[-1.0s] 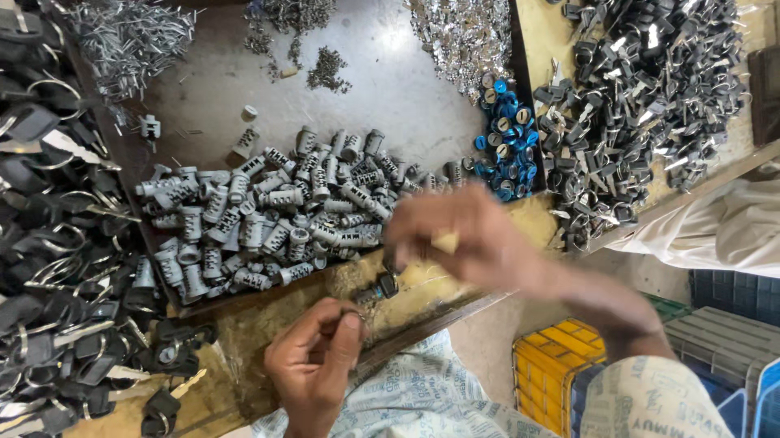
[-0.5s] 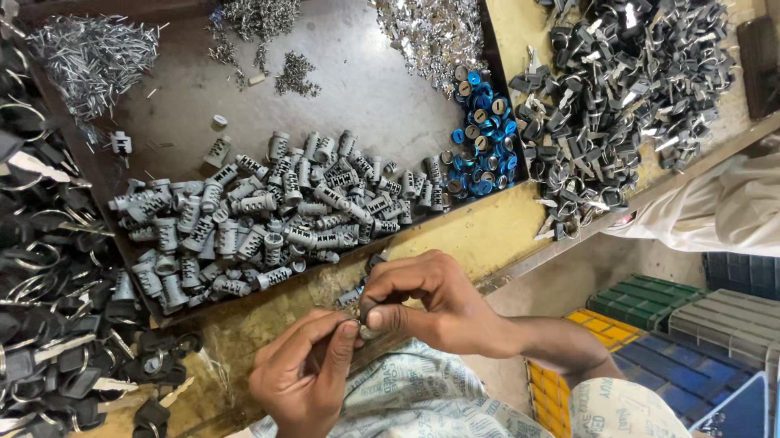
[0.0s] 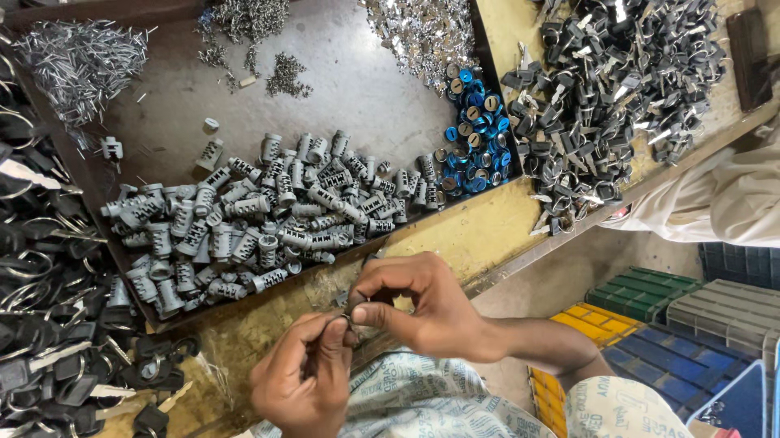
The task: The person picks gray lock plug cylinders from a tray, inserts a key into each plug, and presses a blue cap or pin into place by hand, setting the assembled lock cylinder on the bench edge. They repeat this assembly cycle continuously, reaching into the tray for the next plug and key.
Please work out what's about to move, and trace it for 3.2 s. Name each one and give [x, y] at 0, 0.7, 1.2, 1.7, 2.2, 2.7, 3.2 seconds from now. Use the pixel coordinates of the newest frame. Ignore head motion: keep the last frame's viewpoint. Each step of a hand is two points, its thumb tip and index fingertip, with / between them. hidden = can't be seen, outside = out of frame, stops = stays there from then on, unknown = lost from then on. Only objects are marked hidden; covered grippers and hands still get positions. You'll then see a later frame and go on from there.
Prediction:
small gray lock plug: [345, 320] [310, 308] [322, 305] [329, 302] [311, 311] [315, 331] [314, 338]
left hand: [339, 317]/[340, 318] [311, 311]/[317, 309] [324, 310]/[331, 310] [332, 305]/[338, 305] [312, 314]/[318, 314] [304, 332]/[320, 323] [303, 341]/[317, 329]
right hand: [359, 318]/[360, 310] [358, 151]/[340, 129] [220, 96]/[164, 75] [223, 98]/[188, 96] [251, 192]/[234, 165] [321, 342]/[339, 319] [321, 338]/[342, 328]

